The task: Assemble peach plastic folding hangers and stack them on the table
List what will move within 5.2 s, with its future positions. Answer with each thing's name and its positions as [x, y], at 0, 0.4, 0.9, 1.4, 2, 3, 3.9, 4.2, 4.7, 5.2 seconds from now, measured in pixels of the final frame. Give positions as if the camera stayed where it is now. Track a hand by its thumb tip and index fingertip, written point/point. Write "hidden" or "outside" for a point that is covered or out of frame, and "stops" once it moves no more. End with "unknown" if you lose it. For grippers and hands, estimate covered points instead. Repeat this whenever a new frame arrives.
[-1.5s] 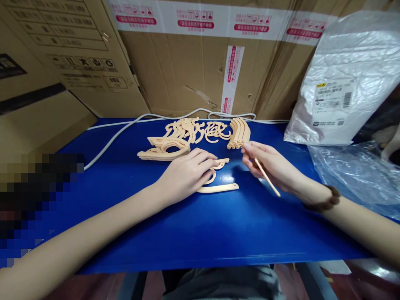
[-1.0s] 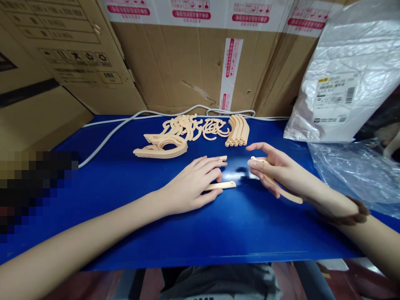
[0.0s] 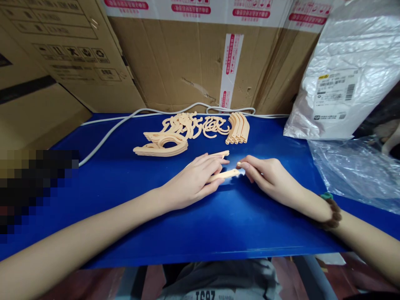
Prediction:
right hand: [241, 165]/[243, 175] [235, 176]/[244, 182] [234, 177]/[243, 184] [234, 181]/[243, 182] [234, 178]/[242, 179] [233, 178]/[243, 181] [237, 180]/[246, 180] stops

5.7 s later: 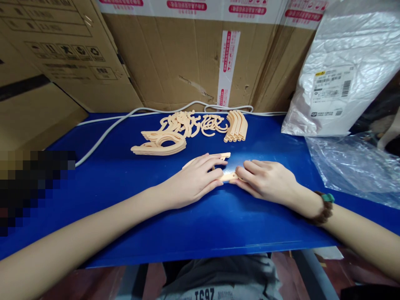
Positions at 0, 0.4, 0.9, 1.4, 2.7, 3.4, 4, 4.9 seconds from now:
peach plastic folding hanger: [212, 168] [212, 168] [213, 170] [210, 177] [208, 178] [208, 176] [208, 180] [209, 179]
small peach hanger extension piece: hidden hidden hidden [247, 189] [244, 194] [243, 180] [223, 185] [214, 188]
left hand: [222, 183]/[223, 182] [222, 182]/[222, 182] [222, 183]/[222, 183] [209, 171]/[218, 166] [203, 165]/[205, 165] [205, 163]/[205, 161] [207, 162]/[206, 161] [210, 167]/[210, 166]
right hand: [234, 180]/[244, 178] [234, 180]/[243, 177] [234, 182]/[246, 180] [236, 208]/[250, 191] [232, 209]/[241, 196] [232, 201]/[239, 178] [232, 214]/[224, 195] [239, 193]/[220, 190]

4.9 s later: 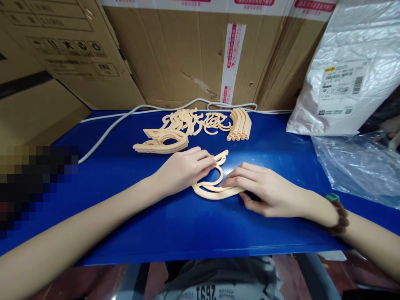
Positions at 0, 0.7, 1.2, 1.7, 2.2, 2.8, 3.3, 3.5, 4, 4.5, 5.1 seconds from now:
peach plastic folding hanger: [212, 178] [214, 180] [215, 180] [217, 179] [217, 180] [221, 182] [229, 184] [228, 179] [225, 178] [223, 164] [223, 165]
small peach hanger extension piece: [217, 188] [218, 196] [220, 193] [220, 189] [221, 190] [226, 190] [239, 187] hidden hidden hidden hidden
left hand: [213, 166]/[213, 165] [214, 166]/[215, 166] [211, 164]/[216, 163] [212, 167]/[225, 162] [214, 170]/[225, 165] [207, 172]/[223, 167] [208, 184]/[216, 177] [216, 188]/[217, 178] [218, 193]/[226, 166] [217, 177]/[222, 150] [219, 181]/[223, 152]
right hand: [243, 194]/[223, 190] [245, 199]/[228, 197] [240, 193]/[227, 182] [239, 187]/[225, 179] [241, 183]/[223, 176] [242, 175]/[233, 165] [238, 192]/[229, 167] [238, 206]/[222, 171] [237, 203]/[222, 168] [243, 159]/[246, 168] [243, 161]/[254, 171]

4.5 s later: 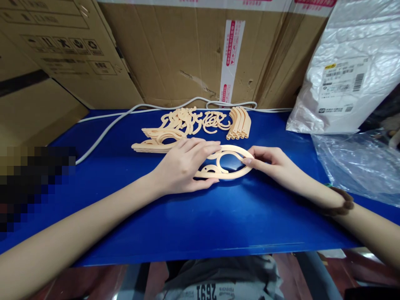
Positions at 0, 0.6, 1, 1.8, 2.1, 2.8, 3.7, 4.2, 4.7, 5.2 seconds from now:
peach plastic folding hanger: [223, 163] [222, 165] [222, 166] [222, 167] [221, 167] [177, 128] [162, 133] stops
left hand: [216, 177]/[221, 149] [218, 180]/[222, 151] [218, 183]/[224, 151] [218, 183]/[226, 153] [219, 184]/[225, 152] [176, 144]/[182, 113] [158, 146]/[165, 124] [157, 147]/[164, 125] [158, 147]/[165, 125] [155, 150]/[160, 121]
right hand: [242, 158]/[245, 167] [242, 160]/[254, 169] [241, 161]/[251, 170] [241, 164]/[251, 171] [240, 165]/[249, 172] [238, 177]/[230, 161] [237, 179]/[229, 164] stops

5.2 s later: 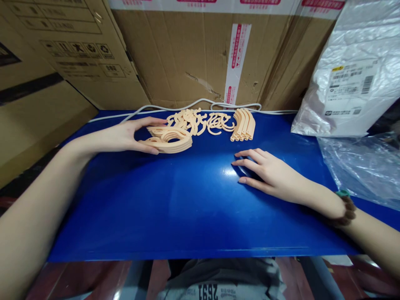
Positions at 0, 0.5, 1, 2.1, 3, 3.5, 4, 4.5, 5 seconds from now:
curved peach hanger arm: hidden hidden hidden hidden [251, 122] [252, 119] [257, 113] [223, 182] [207, 179]
left hand: [161, 151]/[166, 122] [160, 149]/[165, 122] [159, 150]/[163, 122] [227, 171]/[230, 157] [224, 170]/[229, 157] [225, 171]/[229, 158] [225, 171]/[230, 159] [229, 154]/[227, 162] [221, 158]/[222, 158]

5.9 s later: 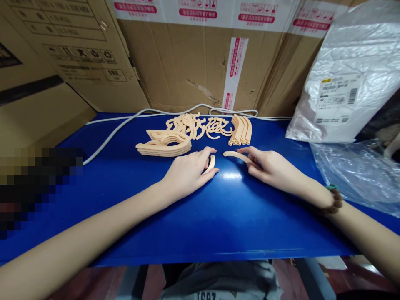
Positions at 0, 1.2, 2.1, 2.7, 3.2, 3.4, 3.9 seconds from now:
curved peach hanger arm: [244, 158] [243, 170] [243, 170] [241, 179] [242, 179] [244, 179] [247, 190]
peach plastic hanger hook: hidden [224, 123] [229, 121] [234, 148] [247, 145] [249, 145] [238, 141]
left hand: [217, 169]/[214, 155] [215, 169]/[208, 168] [211, 170]/[206, 171] [212, 170]/[208, 170] [212, 170]/[210, 166] [220, 176]/[215, 171] [222, 172]/[214, 170]
right hand: [247, 166]/[236, 153] [231, 117]/[232, 119] [227, 127]/[227, 130] [228, 156]/[229, 158] [237, 148]/[238, 150] [239, 148]/[240, 152] [232, 148]/[232, 151]

